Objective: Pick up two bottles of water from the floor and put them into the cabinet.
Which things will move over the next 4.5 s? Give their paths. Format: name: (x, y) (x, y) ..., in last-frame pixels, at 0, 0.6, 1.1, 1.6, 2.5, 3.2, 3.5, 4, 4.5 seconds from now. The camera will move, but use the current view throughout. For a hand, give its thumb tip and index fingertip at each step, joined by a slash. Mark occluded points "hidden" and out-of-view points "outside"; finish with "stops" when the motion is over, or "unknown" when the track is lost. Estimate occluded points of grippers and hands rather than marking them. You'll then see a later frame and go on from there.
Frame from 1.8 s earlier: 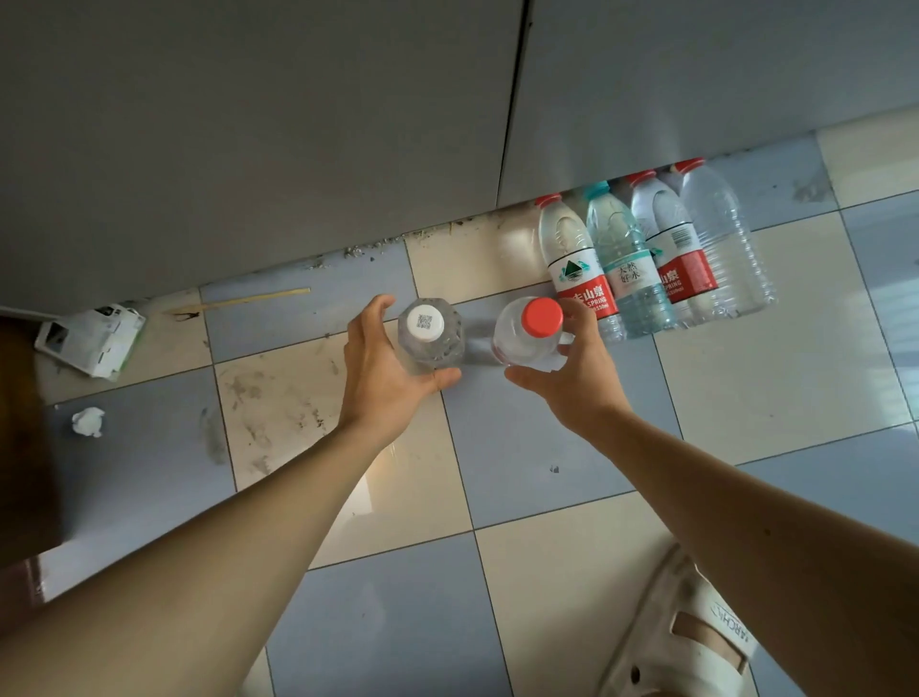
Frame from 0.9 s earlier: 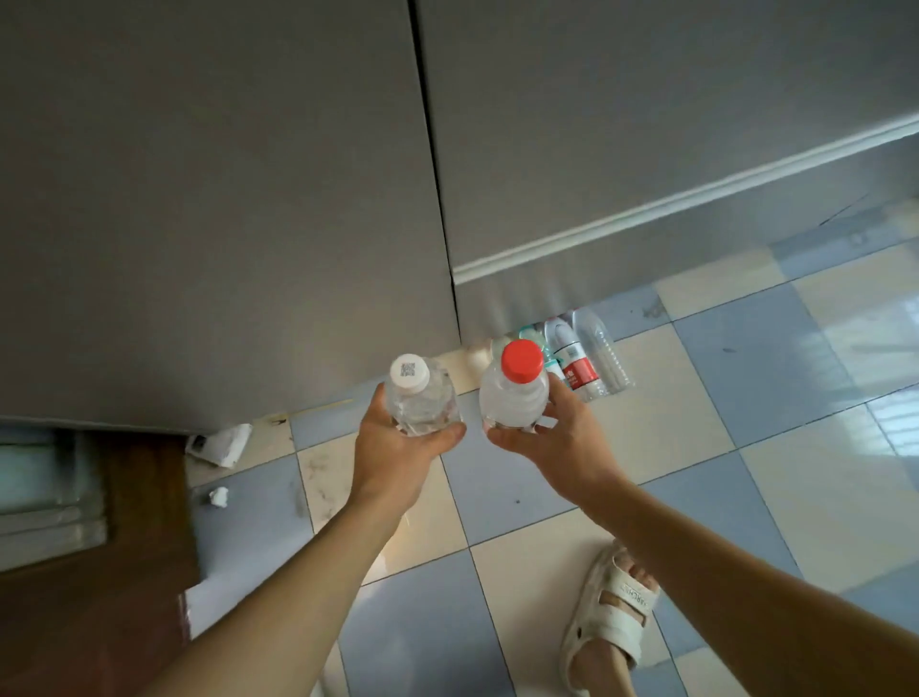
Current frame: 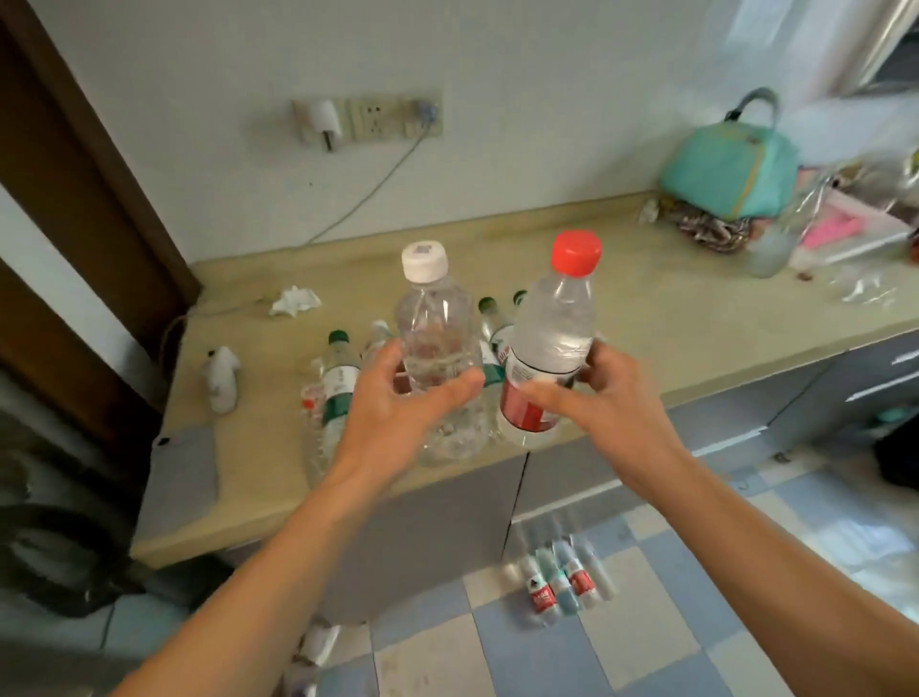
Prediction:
clear water bottle with white cap: (441, 356) outside hidden outside outside outside outside hidden hidden
red-capped water bottle with landscape picture label: (549, 342) outside hidden outside outside outside outside hidden hidden
left hand: (482, 375)/(448, 333) outside unknown
right hand: (523, 386)/(532, 347) outside outside outside outside outside outside (714, 371)/(705, 381) (696, 527)/(687, 527)

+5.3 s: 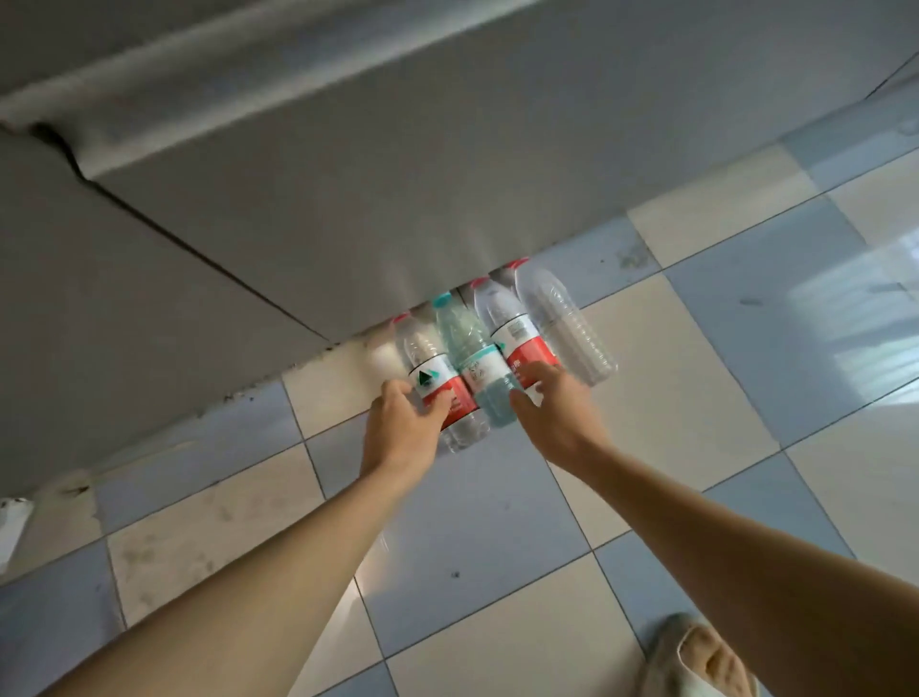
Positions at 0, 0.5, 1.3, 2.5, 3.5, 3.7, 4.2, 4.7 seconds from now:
red-capped water bottle with red and white label: (437, 381) (428, 388) (406, 456) (372, 440) hidden hidden hidden hidden
teal water bottle with teal cap: (477, 359) (469, 381) (453, 442) (437, 440) hidden hidden hidden hidden
left hand: (447, 389)/(416, 393) (464, 415)/(409, 374) (423, 409)/(385, 383) (418, 462)/(358, 397) (194, 483)/(74, 321) unknown
right hand: (516, 392)/(512, 378) (481, 414)/(494, 379) (433, 405)/(458, 380) (437, 474)/(472, 390) (372, 538)/(444, 277) unknown

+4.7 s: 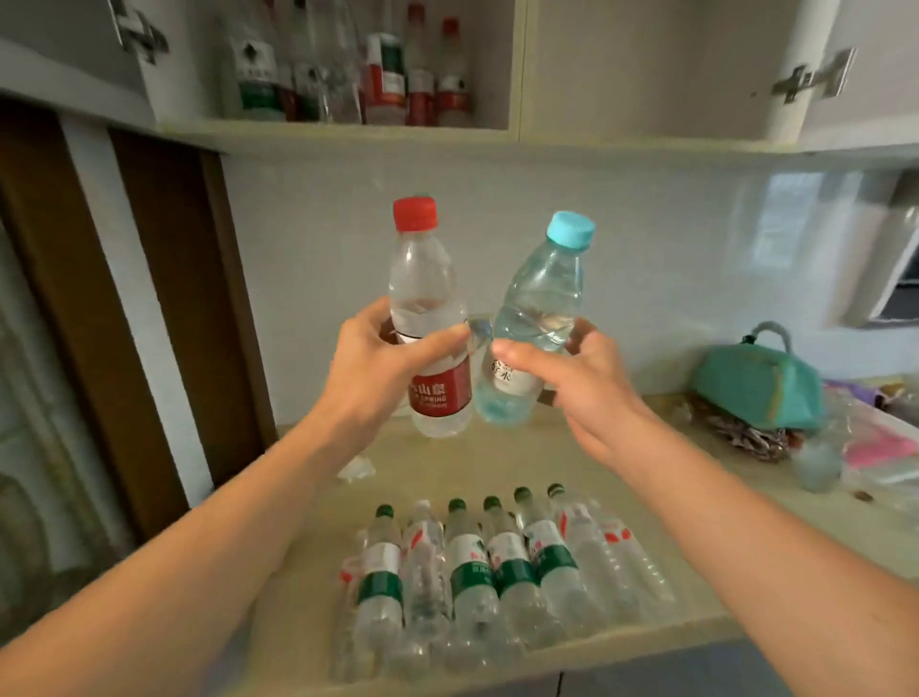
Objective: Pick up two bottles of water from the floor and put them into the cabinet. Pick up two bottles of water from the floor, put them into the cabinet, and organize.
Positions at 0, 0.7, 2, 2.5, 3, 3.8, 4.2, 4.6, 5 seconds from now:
red-capped water bottle with red and white label: (429, 323) outside (352, 49) (365, 50) (364, 21) hidden hidden hidden hidden
teal water bottle with teal cap: (533, 322) outside (432, 51) (442, 55) (438, 34) hidden hidden hidden hidden
left hand: (462, 338)/(448, 310) outside (371, 44)/(341, 44) (384, 59)/(348, 50) (378, 37)/(371, 39) (569, 472)/(568, 516) outside outside outside
right hand: (492, 353)/(515, 327) (432, 9)/outside (418, 69)/(433, 57) (429, 99)/(440, 80) (438, 77)/(446, 63) (635, 498)/(652, 551) outside outside outside

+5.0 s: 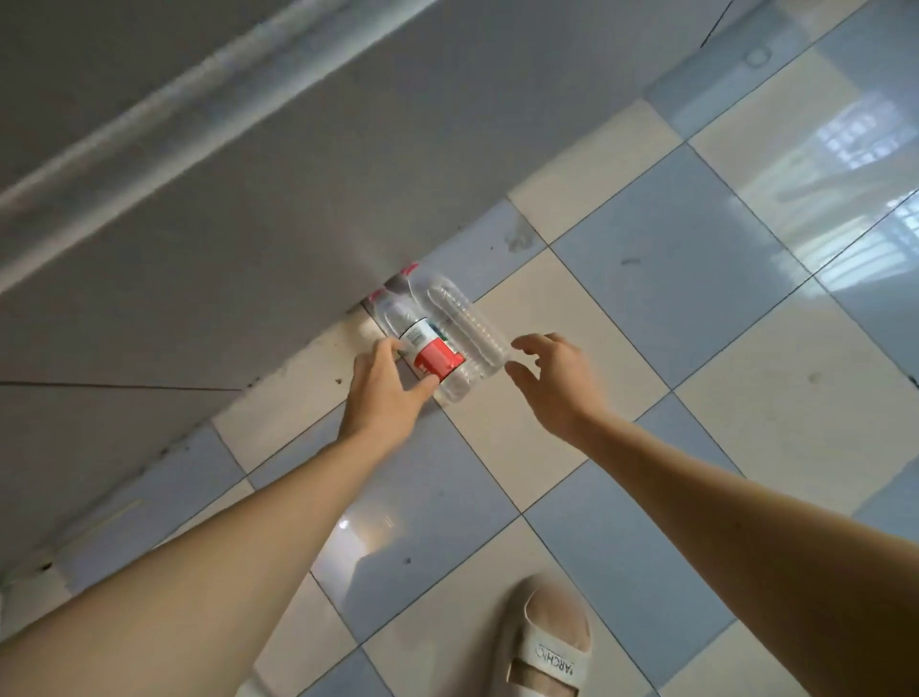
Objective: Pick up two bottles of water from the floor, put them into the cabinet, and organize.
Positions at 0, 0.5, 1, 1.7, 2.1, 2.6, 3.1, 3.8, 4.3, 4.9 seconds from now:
red-capped water bottle with red and white label: (424, 345) (422, 345) (437, 393) (418, 369) (421, 387) (422, 400) (403, 389) hidden hidden hidden
unlabeled ribbed water bottle with red cap: (459, 319) (458, 329) (479, 392) (490, 361) (492, 383) (490, 375) (491, 370) hidden hidden hidden
left hand: (438, 377)/(408, 346) (455, 367)/(389, 331) (457, 379)/(427, 351) (442, 375)/(411, 338) (445, 407)/(420, 364) (447, 427)/(421, 378) (435, 416)/(403, 370) unknown
right hand: (509, 361)/(512, 344) (479, 371)/(495, 344) (492, 376)/(510, 365) (476, 374)/(499, 321) (480, 403)/(508, 366) (475, 409)/(499, 355) (463, 409)/(481, 362) unknown

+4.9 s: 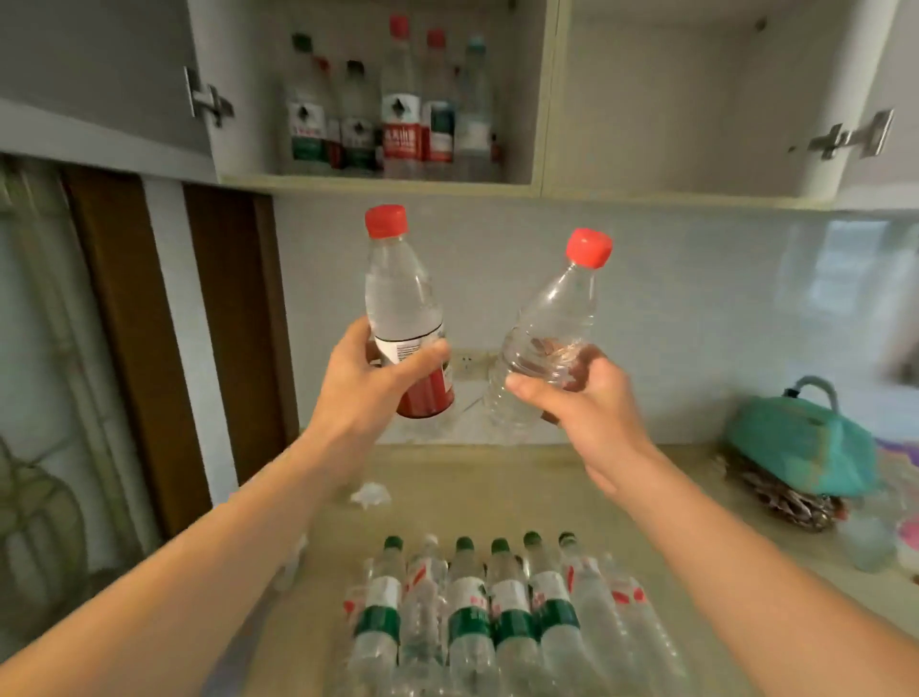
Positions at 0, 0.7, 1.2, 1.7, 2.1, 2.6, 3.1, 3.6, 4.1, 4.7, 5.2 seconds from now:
red-capped water bottle with red and white label: (408, 319) (389, 59) (363, 104) (404, 106) (425, 107) (418, 103) (419, 103) (419, 102) (418, 104) (370, 101) (324, 106)
unlabeled ribbed water bottle with red cap: (546, 333) (508, 68) (485, 110) stops
green-capped water bottle with green and white label: (306, 109) (306, 109) (306, 109) (306, 109) (306, 109) (306, 109) (307, 116) (273, 116) (266, 114) stops
left hand: (444, 347)/(416, 319) (420, 50)/(388, 40) (383, 84)/(361, 88) (419, 89)/(408, 97) (440, 100)/(407, 99) (327, 106)/(272, 59) (329, 132)/(321, 53) (306, 127)/(289, 59) (323, 106)/(294, 45) (390, 104)/(349, 17) (345, 114)/(297, 35)
right hand: (507, 384)/(532, 354) (483, 85)/(499, 67) (459, 105)/(475, 107) (466, 117)/(506, 69) (464, 127)/(499, 78) (395, 127)/(442, 82) (394, 139)/(438, 99) (395, 140)/(438, 105) (393, 138)/(435, 101) (388, 142)/(404, 96) (396, 143)/(446, 99)

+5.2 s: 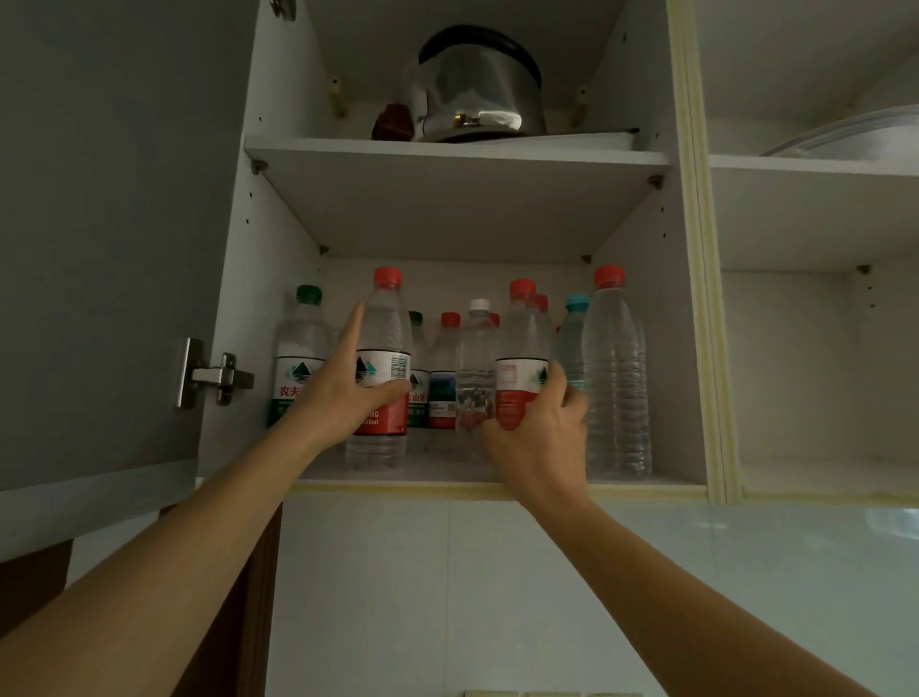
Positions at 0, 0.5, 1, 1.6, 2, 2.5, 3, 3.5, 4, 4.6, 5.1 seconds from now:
clear water bottle with white cap: (477, 381) (477, 381) (477, 381) (477, 381) (477, 381) (477, 381) (483, 378) (470, 382) (454, 382) (466, 374) (466, 374)
red-capped water bottle with red and white label: (523, 377) (503, 374) (412, 371) (401, 377) stops
red-capped water bottle with red and white label: (381, 371) (372, 372) (353, 373) stops
unlabeled ribbed water bottle with red cap: (616, 377) (616, 377) (616, 377) (616, 377) (616, 377) (616, 377) (614, 372) (614, 368) (613, 369) (539, 374) (504, 379)
left hand: (410, 382)/(359, 296) (400, 386)/(350, 299) (364, 400)/(328, 330) (361, 414)/(331, 369) (360, 414)/(329, 372) (377, 368)/(346, 345) (508, 385)/(485, 312) (498, 397)/(480, 310) (489, 396)/(466, 315) (561, 361)/(513, 291) (537, 388)/(514, 291)
right hand: (481, 419)/(550, 361) (467, 413)/(519, 385) (386, 421)/(420, 392) (379, 420)/(402, 403) (376, 422)/(402, 398) (446, 369)/(452, 363) (581, 407)/(631, 354) (584, 410)/(640, 353) (588, 409)/(641, 355) (554, 401)/(574, 349) (571, 424)/(600, 332)

